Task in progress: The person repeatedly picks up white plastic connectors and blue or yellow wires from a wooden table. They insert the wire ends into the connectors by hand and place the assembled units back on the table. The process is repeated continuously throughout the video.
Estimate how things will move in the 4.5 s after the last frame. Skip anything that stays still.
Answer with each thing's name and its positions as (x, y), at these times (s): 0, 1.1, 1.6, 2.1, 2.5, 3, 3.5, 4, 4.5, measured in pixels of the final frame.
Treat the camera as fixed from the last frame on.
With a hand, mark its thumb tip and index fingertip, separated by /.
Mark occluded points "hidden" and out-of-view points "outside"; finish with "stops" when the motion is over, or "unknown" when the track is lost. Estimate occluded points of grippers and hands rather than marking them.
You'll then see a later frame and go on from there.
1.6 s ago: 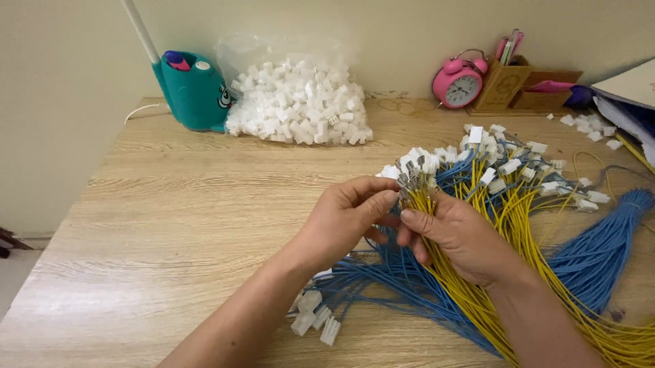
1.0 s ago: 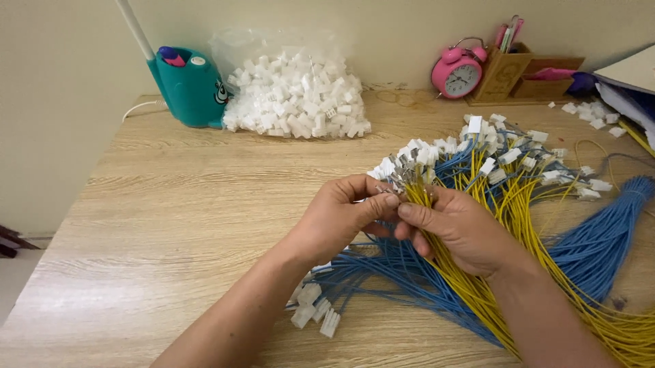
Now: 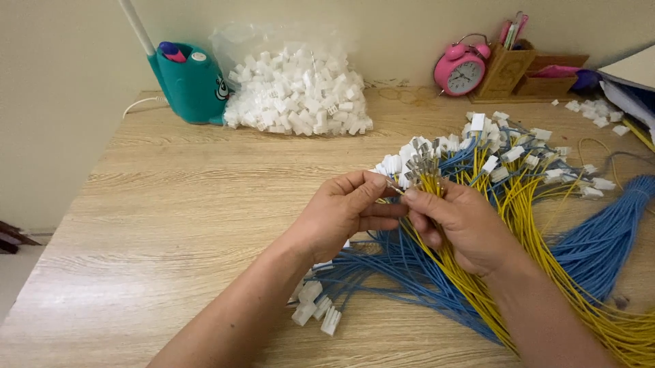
bundle of yellow wires with metal terminals: (448, 256) (445, 268) (449, 271) (449, 272) (448, 270) (451, 267) (457, 272) stops
white connector with blue wire: hidden (338, 242) (346, 246) (353, 226) (359, 209) (364, 200) stops
left hand: (381, 179)/(392, 189) (338, 164)/(355, 161) (347, 254)/(342, 246) (364, 251)/(365, 256) (370, 229)/(373, 215) (357, 189)/(369, 195) (362, 183)/(373, 196) stops
right hand: (403, 186)/(418, 216) (387, 214)/(380, 204) (389, 211)/(381, 202) (390, 210)/(382, 202) (390, 208)/(394, 215) (395, 212)/(398, 209) (394, 208)/(403, 211) (392, 205)/(410, 216) (388, 204)/(398, 217)

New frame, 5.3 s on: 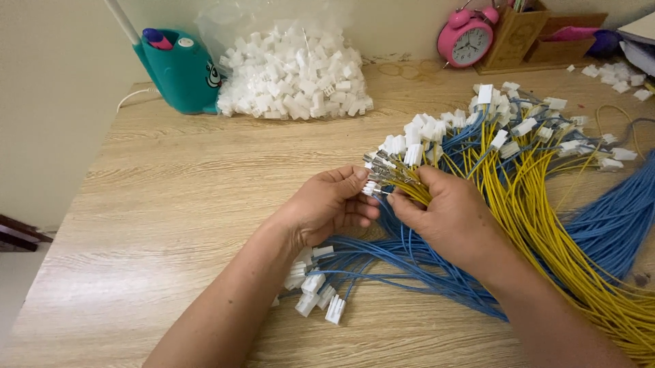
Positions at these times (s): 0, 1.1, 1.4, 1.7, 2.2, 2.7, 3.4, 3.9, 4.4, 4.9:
bundle of yellow wires with metal terminals: (466, 256) (464, 254) (462, 255) (464, 243) (461, 245) (457, 243) (456, 266) stops
white connector with blue wire: hidden hidden hidden hidden (310, 248) (310, 248) (310, 248) (315, 239) (322, 243) (323, 241)
left hand: (365, 171)/(375, 181) (374, 171)/(378, 183) (376, 167)/(380, 178) (372, 164)/(372, 161) (386, 171)/(384, 172) (381, 170)/(381, 178) (319, 212)/(326, 200) (319, 238)/(330, 225) (320, 247)/(327, 232) (317, 242)/(334, 232)
right hand: (388, 189)/(405, 202) (387, 193)/(403, 207) (392, 188)/(405, 208) (408, 181)/(429, 209) (404, 181)/(415, 199) (412, 178)/(424, 184) (382, 214)/(376, 192) (385, 194)/(411, 210) stops

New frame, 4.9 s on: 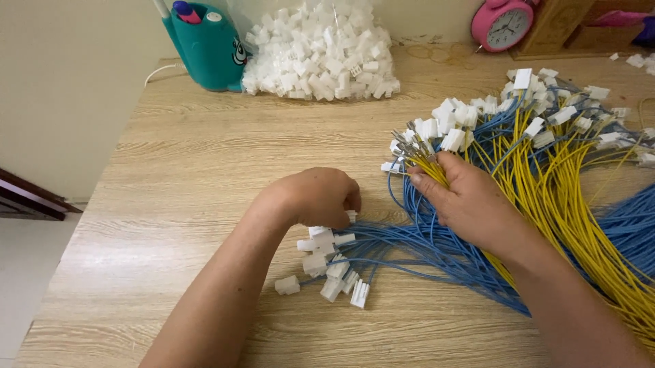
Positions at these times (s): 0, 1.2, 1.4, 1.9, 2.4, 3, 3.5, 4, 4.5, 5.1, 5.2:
bundle of yellow wires with metal terminals: (483, 249) (490, 244) (490, 245) (491, 244) (496, 249) (497, 245) (500, 244) (503, 248) (498, 250) (513, 227) (497, 227)
white connector with blue wire: (351, 216) (390, 170) (390, 170) (390, 173) (393, 176) (391, 174) (392, 172) (394, 178) (401, 174) (394, 171) (398, 166)
left hand: (339, 220)/(355, 213) (383, 174)/(396, 162) (384, 176)/(396, 164) (386, 177)/(398, 165) (386, 180)/(399, 168) (391, 177)/(399, 168) (397, 179)/(403, 171) (401, 187)/(407, 176) (402, 177)/(409, 168) (395, 171)/(398, 163) (393, 170)/(397, 160)
right hand: (412, 174)/(437, 191) (415, 169)/(423, 186) (415, 171)/(423, 185) (419, 178)/(430, 191) (424, 177)/(432, 182) (423, 178)/(437, 193) (425, 181)/(444, 197) (424, 185)/(441, 197) (424, 176)/(433, 184) (460, 148)/(467, 190) (441, 162)/(441, 167)

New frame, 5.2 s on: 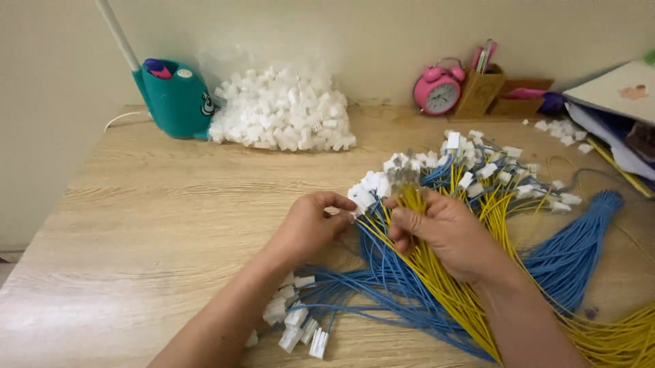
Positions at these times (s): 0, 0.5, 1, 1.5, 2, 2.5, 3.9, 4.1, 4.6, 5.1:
bundle of yellow wires with metal terminals: (438, 270) (416, 277) (418, 285) (426, 296) (424, 290) (425, 287) (429, 297) (431, 294) (437, 294) (437, 296)
white connector with blue wire: hidden hidden hidden hidden (283, 261) (299, 216) (338, 215) (340, 217) (341, 218) (349, 225)
left hand: (351, 217)/(355, 207) (349, 221)/(358, 214) (339, 207)/(339, 212) (299, 261)/(304, 252) (284, 279)/(289, 265) (301, 222)/(314, 208) (332, 222)/(344, 205) (336, 221)/(350, 207) (340, 224)/(352, 206) (348, 230)/(359, 213)
right hand: (389, 211)/(390, 216) (357, 225)/(364, 232) (354, 222)/(364, 228) (362, 229)/(363, 221) (365, 233)/(370, 227) (369, 228)/(366, 217) (367, 228)/(374, 238) (365, 232)/(383, 251) (373, 230)/(391, 253) (368, 229)/(377, 243)

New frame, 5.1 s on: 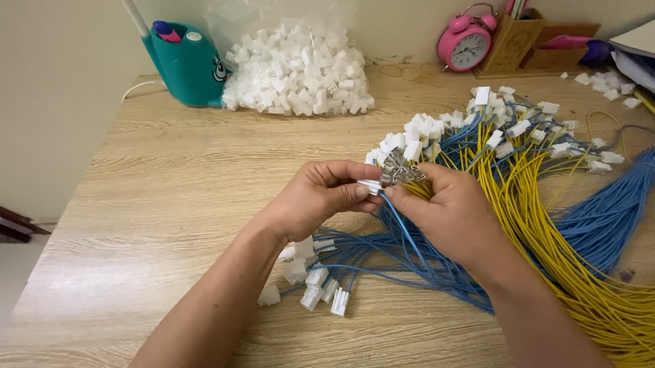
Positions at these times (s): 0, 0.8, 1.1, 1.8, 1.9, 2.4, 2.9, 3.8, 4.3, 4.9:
bundle of yellow wires with metal terminals: (465, 256) (463, 242) (454, 249) (450, 245) (450, 244) (455, 246) (450, 243) (460, 245) stops
white connector with blue wire: (369, 187) (353, 184) hidden hidden hidden hidden hidden hidden hidden hidden
white connector with blue wire: hidden hidden hidden hidden hidden hidden (311, 227) (364, 186) (365, 183) (369, 178)
left hand: (368, 191)/(380, 174) (352, 161)/(350, 141) (389, 168)/(392, 160) (381, 174)/(384, 176) (376, 171)/(380, 177) (355, 166)/(357, 162) (309, 235)/(314, 222) (357, 180)/(372, 177) (359, 183)/(372, 172) (359, 176)/(365, 168)
right hand: (391, 190)/(399, 204) (413, 169)/(411, 181) (385, 190)/(386, 201) (397, 185)/(393, 189) (400, 183)/(399, 190) (405, 186)/(408, 186) (404, 189)/(409, 189) (403, 187)/(408, 187) (399, 185)/(405, 192) (396, 191)/(401, 194)

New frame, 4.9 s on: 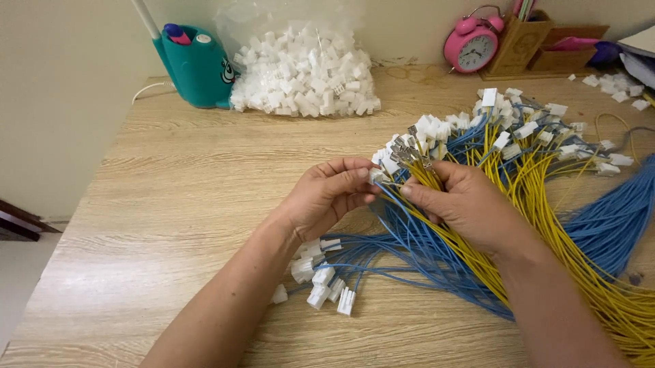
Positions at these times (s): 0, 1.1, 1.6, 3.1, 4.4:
white connector with blue wire: (376, 177) (377, 177) (378, 178) (388, 184) hidden
left hand: (366, 175)/(371, 168) (368, 180)/(364, 169) (374, 181)/(369, 171) (384, 191)/(387, 172) (379, 179)/(383, 177)
right hand: (403, 190)/(408, 193) (408, 186)/(412, 186) (412, 192)/(417, 200) (395, 178)/(399, 189) (404, 181)/(422, 196)

